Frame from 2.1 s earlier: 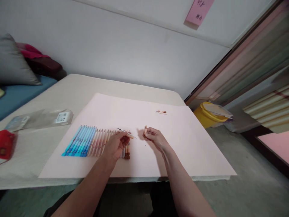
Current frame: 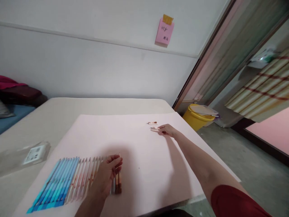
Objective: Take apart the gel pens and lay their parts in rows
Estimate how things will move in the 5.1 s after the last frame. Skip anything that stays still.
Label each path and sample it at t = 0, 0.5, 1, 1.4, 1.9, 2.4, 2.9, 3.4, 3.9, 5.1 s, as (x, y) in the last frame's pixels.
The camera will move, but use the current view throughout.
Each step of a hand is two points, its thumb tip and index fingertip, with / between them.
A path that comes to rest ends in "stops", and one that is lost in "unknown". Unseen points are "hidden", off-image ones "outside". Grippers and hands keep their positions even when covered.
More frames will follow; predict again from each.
peach gel pen with brown end: (156, 130) (156, 128) (155, 129) (155, 129) (155, 130) (153, 128) (150, 126) stops
right hand: (158, 131)/(157, 129) (158, 129)/(156, 127) (158, 130)/(155, 126) (159, 134)/(157, 134) (157, 133)/(156, 131) (155, 129)/(154, 128) (151, 128)/(149, 129) stops

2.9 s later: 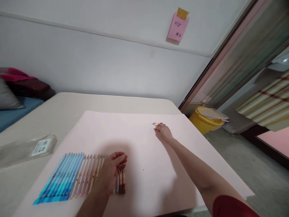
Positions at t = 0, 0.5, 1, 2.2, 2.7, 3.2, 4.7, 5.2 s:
peach gel pen with brown end: (157, 127) (157, 127) (155, 127) (156, 127) (157, 127) (160, 129) (158, 138) (158, 138)
peach gel pen with brown end: (124, 178) (124, 178) (124, 178) (124, 178) (124, 178) (124, 178) (127, 162) (121, 174)
left hand: (125, 156)/(123, 154) (123, 156)/(122, 154) (123, 156)/(122, 154) (123, 155)/(122, 154) (122, 155)/(121, 154) (121, 155)/(120, 154) (109, 159)/(108, 157) (114, 160)/(117, 156)
right hand: (157, 129)/(155, 129) (157, 129)/(155, 129) (156, 129)/(154, 129) (157, 129)/(155, 128) (158, 130)/(155, 128) (165, 126)/(165, 125) (131, 172)/(129, 163) (125, 189)/(120, 182)

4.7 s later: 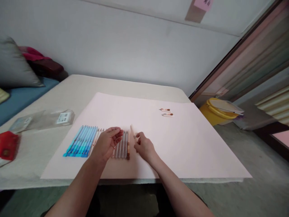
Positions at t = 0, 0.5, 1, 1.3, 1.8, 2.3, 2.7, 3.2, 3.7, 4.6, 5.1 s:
peach gel pen with brown end: (135, 137) (130, 143) (129, 140) (130, 139) (131, 139) (131, 138) (131, 139) (131, 138) (131, 138) (124, 135) (126, 137)
left hand: (120, 130)/(120, 129) (125, 131)/(127, 128) (129, 133)/(127, 136) (129, 132)/(129, 134) (129, 134)/(129, 131) (129, 133)/(131, 129) (129, 133)/(128, 134) (129, 133)/(130, 131) (129, 133)/(130, 130) (116, 128)/(114, 130) (119, 129)/(117, 130)
right hand: (138, 145)/(136, 138) (134, 152)/(130, 147) (129, 142)/(131, 150) (131, 142)/(132, 149) (132, 142)/(133, 149) (135, 139)/(133, 149) (132, 142)/(133, 150) (133, 141)/(134, 149) (133, 142)/(134, 150) (137, 145)/(136, 145) (141, 135)/(137, 134)

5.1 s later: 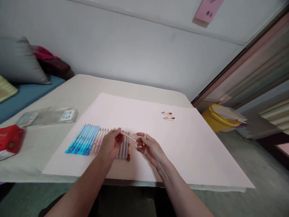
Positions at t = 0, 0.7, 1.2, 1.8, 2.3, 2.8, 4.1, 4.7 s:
peach gel pen with brown end: (129, 137) (133, 135) (134, 134) (133, 138) (135, 139) (138, 142) (134, 139) (135, 137)
left hand: (121, 129)/(119, 130) (120, 128)/(118, 130) (126, 131)/(123, 132) (132, 135)/(130, 136) (134, 137)/(132, 137) (139, 141)/(137, 140) (138, 140)/(137, 139) (137, 134)/(136, 136)
right hand: (142, 136)/(139, 135) (148, 139)/(147, 138) (149, 136)/(148, 136) (141, 143)/(139, 143) (143, 138)/(138, 135) (141, 136)/(138, 133) (137, 139)/(133, 138) (141, 137)/(136, 134)

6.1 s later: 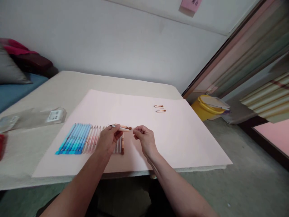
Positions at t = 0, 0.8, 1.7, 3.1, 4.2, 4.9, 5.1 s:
peach gel pen with brown end: (122, 128) (122, 129) (123, 128) (132, 124) (165, 115) (162, 115) (162, 115)
left hand: (120, 125)/(119, 126) (121, 125)/(120, 126) (121, 125)/(120, 126) (122, 123)/(124, 125) (126, 126)/(126, 124) (121, 124)/(121, 123) (115, 123)/(115, 121)
right hand: (135, 131)/(135, 131) (132, 132)/(132, 133) (141, 129)/(139, 128) (140, 125)/(141, 123) (168, 114)/(170, 113) (166, 117)/(166, 118) (144, 129)/(143, 130)

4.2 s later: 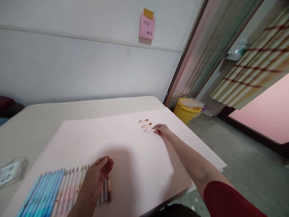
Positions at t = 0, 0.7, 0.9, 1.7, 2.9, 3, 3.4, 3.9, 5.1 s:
peach gel pen with brown end: (109, 186) (109, 186) (109, 186) (111, 180) (103, 181) (104, 179) (105, 176) stops
left hand: (107, 160)/(108, 157) (101, 161)/(100, 159) (91, 163)/(91, 161) (82, 166)/(84, 164) (97, 168)/(103, 161) (98, 168)/(104, 161) (102, 167)/(103, 167) (103, 168)/(102, 168) (99, 169)/(98, 169)
right hand: (153, 128)/(155, 127) (152, 134)/(152, 135) (129, 158)/(129, 159) (113, 183)/(115, 178) (107, 177)/(106, 189) (106, 178)/(106, 188) (107, 181)/(110, 187) (111, 177)/(113, 180) (111, 178)/(113, 182)

